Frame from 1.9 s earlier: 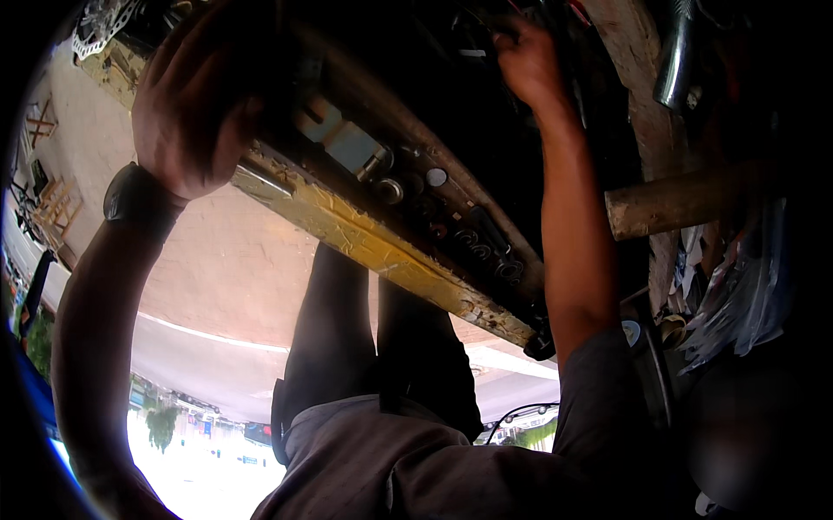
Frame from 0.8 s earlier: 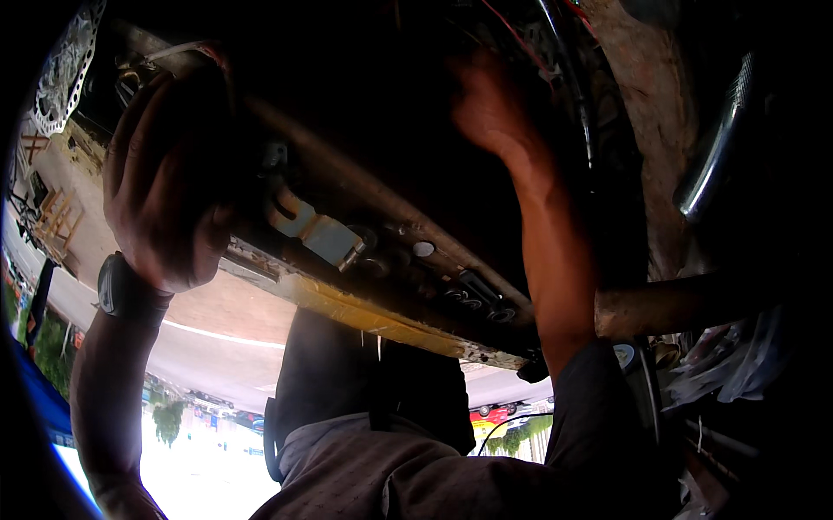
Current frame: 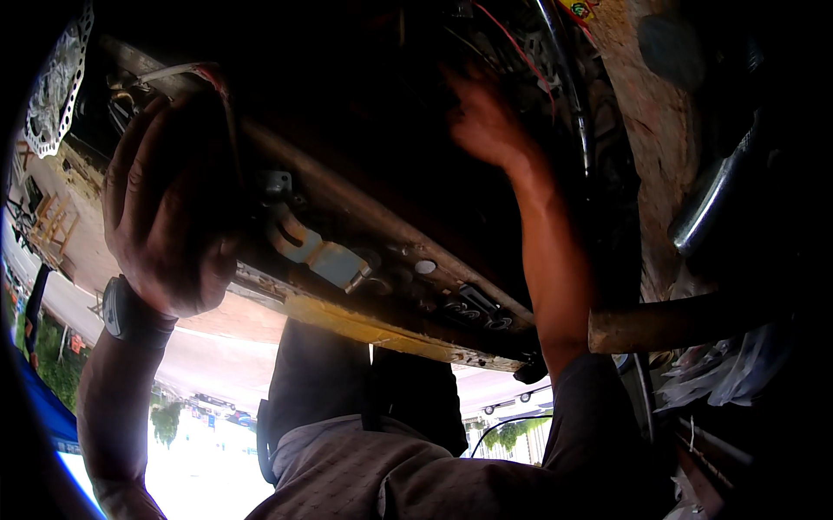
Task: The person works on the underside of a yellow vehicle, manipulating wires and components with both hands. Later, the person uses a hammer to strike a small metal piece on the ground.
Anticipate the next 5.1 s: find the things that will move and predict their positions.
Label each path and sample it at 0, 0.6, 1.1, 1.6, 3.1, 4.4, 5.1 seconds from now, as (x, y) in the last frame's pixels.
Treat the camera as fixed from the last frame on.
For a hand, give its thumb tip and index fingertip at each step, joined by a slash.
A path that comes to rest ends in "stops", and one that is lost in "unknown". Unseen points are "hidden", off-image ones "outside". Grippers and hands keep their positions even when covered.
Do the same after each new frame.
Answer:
right hand: (457, 108)/(440, 60) (454, 81)/(444, 30) (473, 85)/(476, 53) (500, 63)/(512, 70) (441, 69)/(437, 42) (471, 39)/(481, 34) (465, 43)/(483, 20)

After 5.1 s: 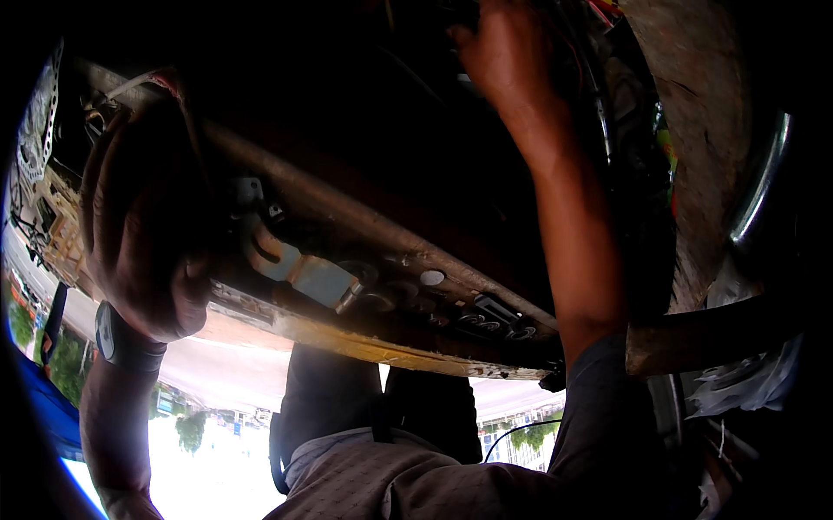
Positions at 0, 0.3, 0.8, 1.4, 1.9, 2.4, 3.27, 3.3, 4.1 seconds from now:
thin bent metal wire: hidden hidden hidden hidden outside (483, 102) (458, 513) (461, 516) outside
left hand: (186, 256)/(171, 142) (188, 257)/(173, 142) (191, 259)/(171, 143) (195, 254)/(175, 139) (190, 242)/(174, 138) (201, 239)/(176, 134) (167, 272)/(128, 259) (180, 299)/(144, 291) outside
right hand: (464, 25)/outside (435, 45)/(429, 42) (415, 35)/(420, 35) (418, 25)/(418, 23) outside (557, 110)/(527, 83) (522, 519)/(502, 512) outside/(504, 514) outside

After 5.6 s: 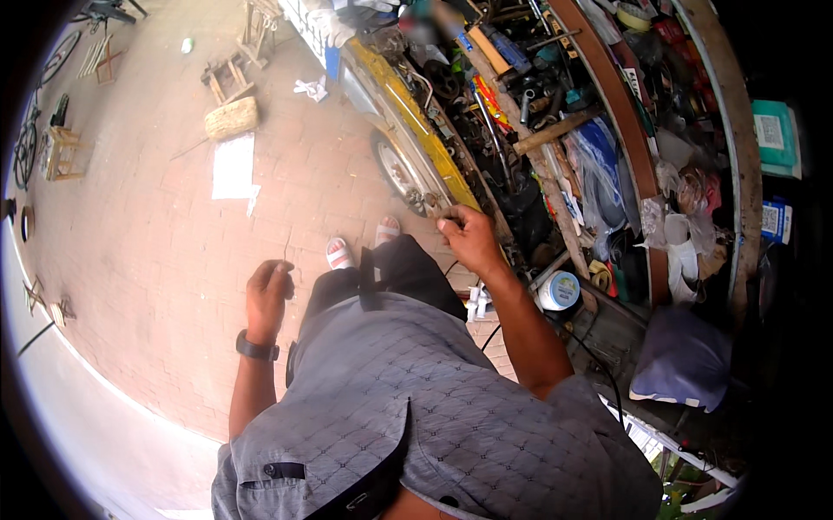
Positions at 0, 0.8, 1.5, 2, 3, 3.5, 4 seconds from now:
thin bent metal wire: (286, 257) (241, 265) (239, 273) (153, 347) (158, 470) (168, 481) (150, 484)
claw hammer with wooden handle: (562, 127) (554, 130) (563, 133) (426, 148) (110, 365) (116, 383) (119, 410)
left hand: (282, 266)/(292, 269) (244, 269)/(255, 272) (243, 275)/(254, 276) (158, 353)/(167, 345) (160, 473)/(158, 466) (170, 484)/(170, 479) (151, 486)/(151, 483)
right hand: (440, 222)/(439, 218) (537, 129)/(531, 136) (561, 122)/(554, 128) (430, 152)/(430, 162) (124, 347)/(123, 341) (120, 374)/(116, 371) (123, 405)/(120, 401)

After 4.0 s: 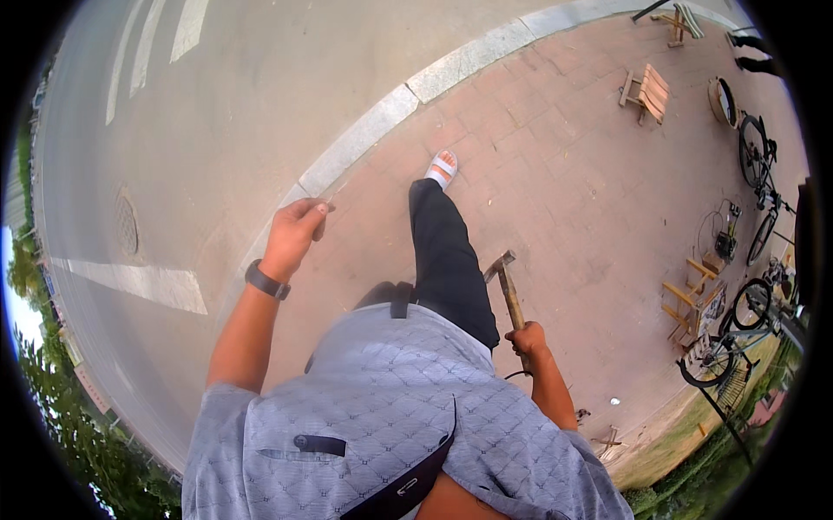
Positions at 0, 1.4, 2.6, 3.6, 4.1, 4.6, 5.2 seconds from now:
thin bent metal wire: (328, 200) (443, 59) stops
claw hammer with wooden handle: (514, 308) (465, 90) (445, 70) stops
left hand: (323, 207)/(332, 211) (438, 57)/(438, 60) stops
right hand: (509, 337)/(516, 339) (462, 117)/(471, 116) (441, 89)/(447, 91) stops

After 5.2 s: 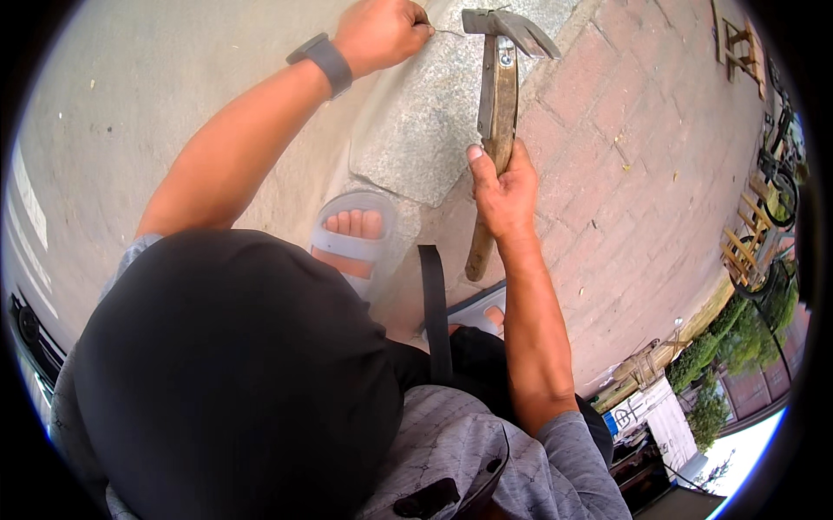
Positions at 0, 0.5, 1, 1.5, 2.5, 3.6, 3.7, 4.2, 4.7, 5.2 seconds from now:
claw hammer with wooden handle: (498, 130) (503, 137) (495, 141) (497, 133) (498, 138) (503, 151) (501, 152) (497, 143) stops

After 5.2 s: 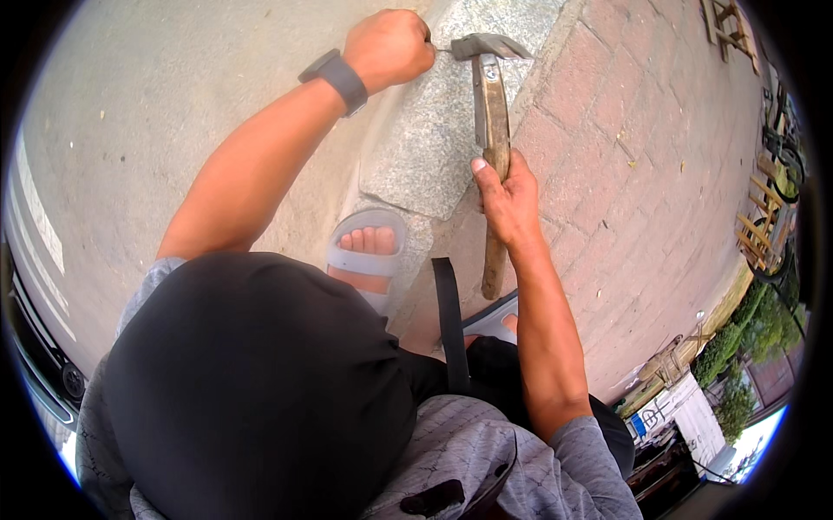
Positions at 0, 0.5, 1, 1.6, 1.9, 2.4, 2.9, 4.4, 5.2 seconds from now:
thin bent metal wire: (442, 49) (446, 50) (446, 51) (446, 49) (448, 50) (448, 54) (445, 53) (448, 54) (477, 35)
claw hammer with wooden handle: (496, 151) (498, 148) (499, 152) (498, 152) (504, 154) (502, 153) (493, 157) (508, 163) (515, 193)
left hand: (426, 48)/(419, 48) (427, 46)/(419, 45) (426, 48)/(419, 46) (426, 46)/(418, 45) (426, 46)/(418, 45) (427, 46)/(418, 46) (426, 46)/(418, 47) (427, 51)/(418, 51) (443, 47)/(449, 67)
right hand: (477, 163)/(484, 166) (474, 163)/(481, 166) (477, 161)/(483, 167) (477, 164)/(484, 168) (482, 163)/(487, 171) (482, 162)/(487, 168) (476, 164)/(483, 170) (494, 167)/(490, 170) (512, 180)/(496, 190)

